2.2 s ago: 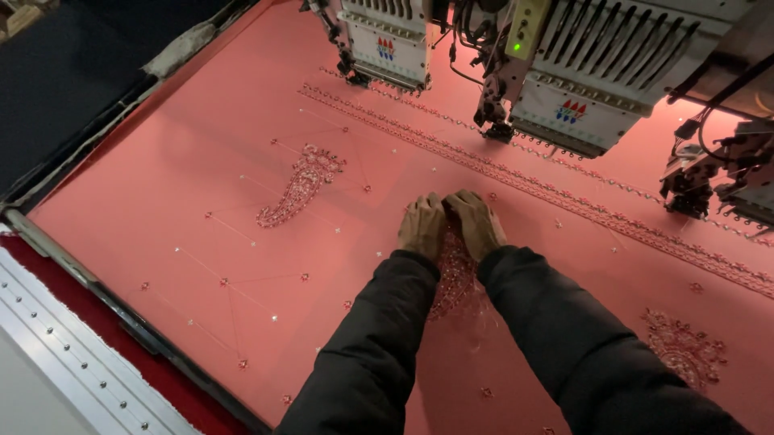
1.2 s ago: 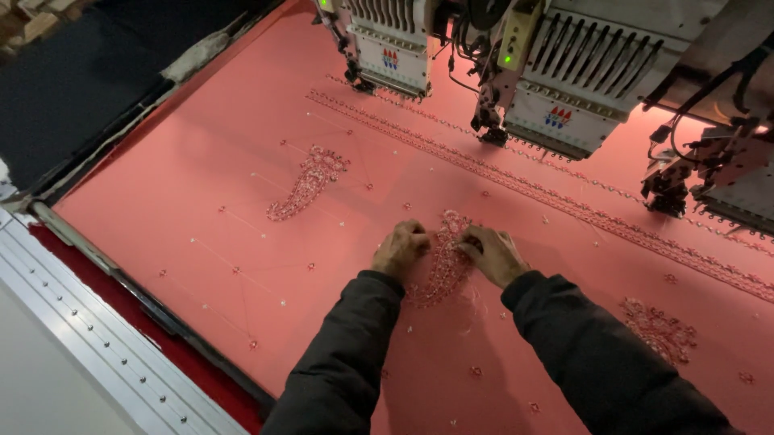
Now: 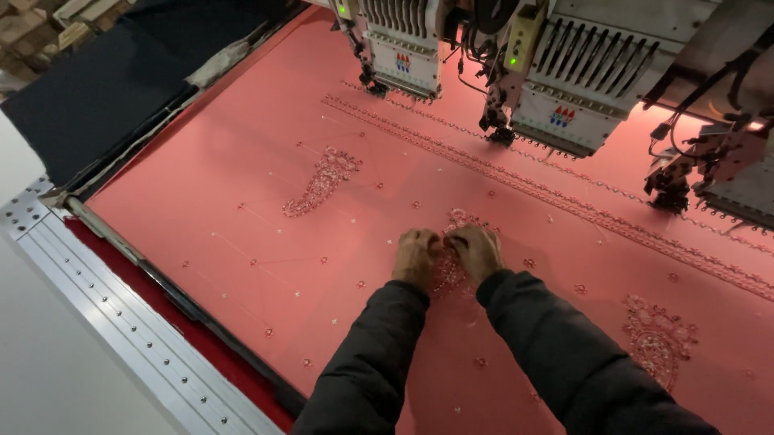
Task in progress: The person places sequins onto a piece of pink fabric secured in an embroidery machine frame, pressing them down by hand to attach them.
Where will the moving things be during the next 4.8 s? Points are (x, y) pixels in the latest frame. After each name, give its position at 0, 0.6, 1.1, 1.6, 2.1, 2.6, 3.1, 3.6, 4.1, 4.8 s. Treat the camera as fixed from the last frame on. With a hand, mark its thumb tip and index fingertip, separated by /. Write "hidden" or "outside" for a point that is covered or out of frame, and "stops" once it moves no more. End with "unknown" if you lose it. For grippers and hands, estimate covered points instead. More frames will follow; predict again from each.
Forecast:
left hand: (439, 244)/(435, 241) (439, 249)/(438, 245) (447, 234)/(434, 242) (445, 259)/(443, 257) (492, 370)/(493, 326) (460, 299)/(454, 271) (485, 364)/(493, 337) (488, 267)/(476, 232) (455, 327)/(467, 309) (459, 336)/(469, 323)
right hand: (449, 239)/(444, 237) (454, 237)/(448, 232) (445, 243)/(445, 238) (464, 262)/(460, 262) (494, 306)/(494, 278) (489, 379)/(487, 329) (484, 286)/(496, 252) (483, 351)/(474, 317) (486, 306)/(463, 271) (481, 349)/(489, 310)

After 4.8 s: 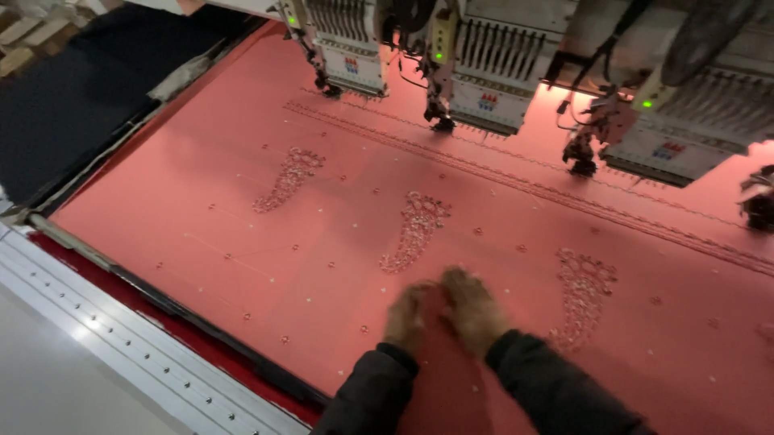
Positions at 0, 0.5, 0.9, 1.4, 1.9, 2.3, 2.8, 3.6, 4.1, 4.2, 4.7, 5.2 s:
bunch of thin loose pink threads: hidden hidden hidden hidden (442, 409) outside outside outside outside outside outside (265, 297)
left hand: (421, 302)/(430, 289) (399, 311)/(405, 295) (390, 326)/(398, 307) (421, 349)/(426, 332) (452, 409)/(448, 397) outside outside outside outside outside outside (278, 305)/(279, 298)
right hand: (443, 312)/(447, 276) (437, 316)/(449, 277) (487, 318)/(474, 292) (457, 331)/(456, 332) (455, 410)/(437, 409) outside outside outside outside outside outside (257, 302)/(259, 297)

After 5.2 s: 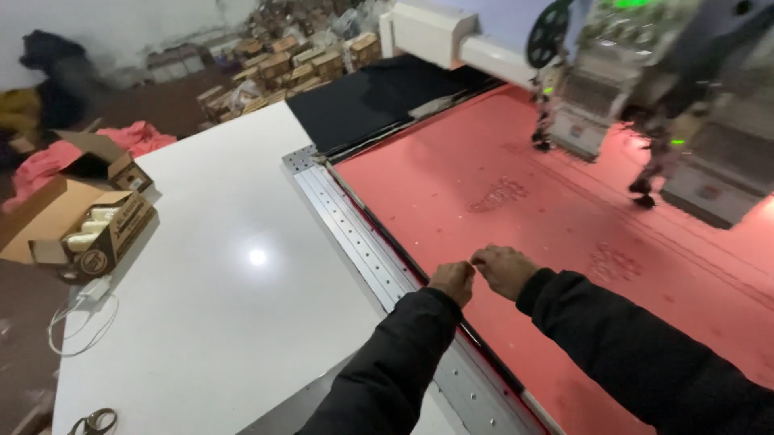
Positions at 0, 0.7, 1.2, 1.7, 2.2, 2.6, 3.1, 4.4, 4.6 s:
left hand: (471, 275)/(472, 271) (428, 255)/(420, 259) (433, 254)/(431, 254) (427, 256)/(429, 258) (430, 258)/(434, 256) (434, 265)/(434, 267) (452, 282)/(453, 279) (449, 273)/(453, 277) (442, 258)/(449, 269)
right hand: (476, 261)/(475, 260) (459, 246)/(459, 253) (451, 247)/(447, 252) (440, 248)/(437, 252) (449, 244)/(437, 245) (466, 260)/(462, 260) (478, 258)/(472, 258) (453, 259)/(455, 264) (451, 260)/(450, 264)

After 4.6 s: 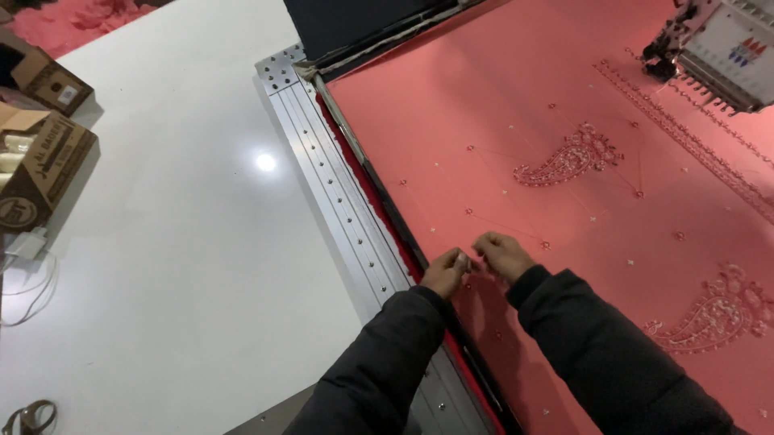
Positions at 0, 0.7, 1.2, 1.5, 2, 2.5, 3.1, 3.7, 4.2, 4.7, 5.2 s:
left hand: (463, 253)/(469, 269) (440, 236)/(443, 236) (384, 203)/(393, 202) (383, 189)/(392, 189) (391, 185)/(401, 185) (414, 170)/(413, 170) (437, 170)/(429, 164) (432, 169)/(431, 174) (452, 186)/(458, 188) (476, 209)/(479, 207) (446, 193)/(442, 194)
right hand: (474, 247)/(472, 251) (460, 247)/(459, 257) (404, 203)/(419, 209) (410, 200)/(411, 212) (452, 218)/(444, 221) (435, 205)/(435, 196) (423, 205)/(436, 206) (464, 249)/(464, 257) (476, 154)/(475, 160) (486, 169)/(475, 173) (480, 164)/(475, 170)

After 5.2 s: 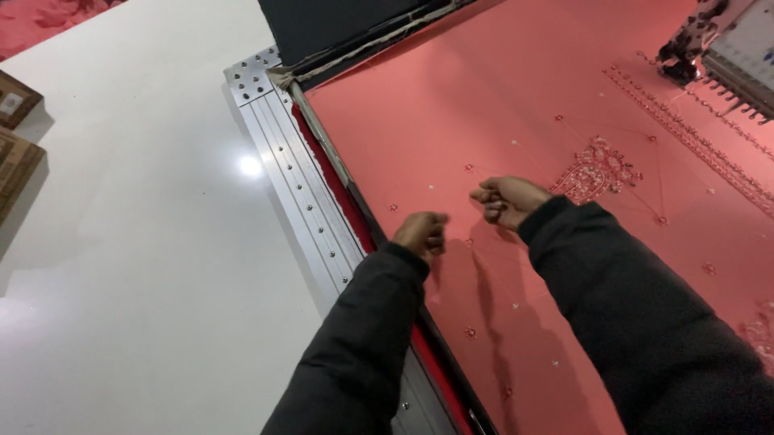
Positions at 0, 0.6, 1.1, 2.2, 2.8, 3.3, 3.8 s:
bunch of thin loose pink threads: hidden (457, 207) (461, 199) (520, 263) (496, 273) (492, 264) (500, 258)
left hand: (445, 219)/(441, 220) (473, 219)/(470, 229) (467, 215)/(467, 217) (512, 266)/(516, 269) (489, 247)/(490, 257) (484, 260)/(484, 265) (484, 248)/(488, 254)
right hand: (483, 186)/(478, 192) (495, 183)/(495, 191) (455, 188)/(456, 197) (517, 225)/(515, 226) (494, 280)/(507, 276) (502, 261)/(515, 264) (509, 268)/(506, 260)

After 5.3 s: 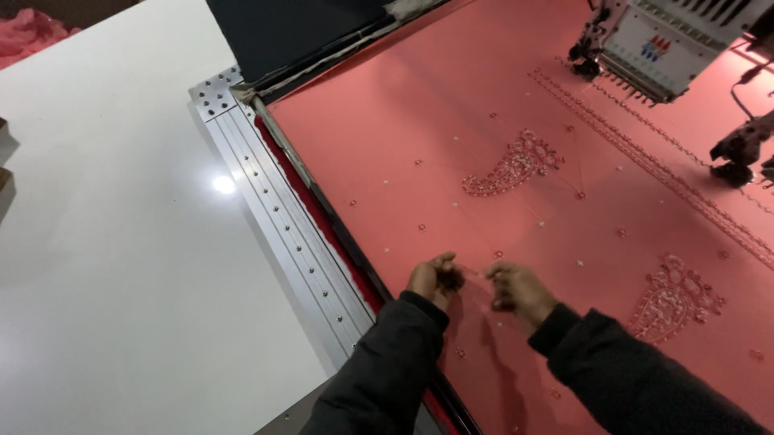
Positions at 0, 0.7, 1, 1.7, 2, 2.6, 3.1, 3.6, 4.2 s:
bunch of thin loose pink threads: (472, 273) (491, 271) (483, 269) (487, 262) (484, 263) (494, 274) hidden hidden hidden
left hand: (444, 265)/(456, 258) (485, 269)/(478, 266) (478, 274)/(475, 271) (473, 275)/(475, 277) (488, 281)/(484, 277) (484, 274)/(487, 272) (456, 226)/(449, 226) (462, 223)/(463, 229) (472, 252)/(474, 252)
right hand: (496, 278)/(484, 275) (499, 268)/(503, 275) (486, 259)/(488, 265) (492, 261)/(493, 264) (485, 258)/(494, 268) (516, 268)/(507, 265) (506, 203)/(497, 207) (518, 203)/(516, 210) (509, 217)/(502, 209)

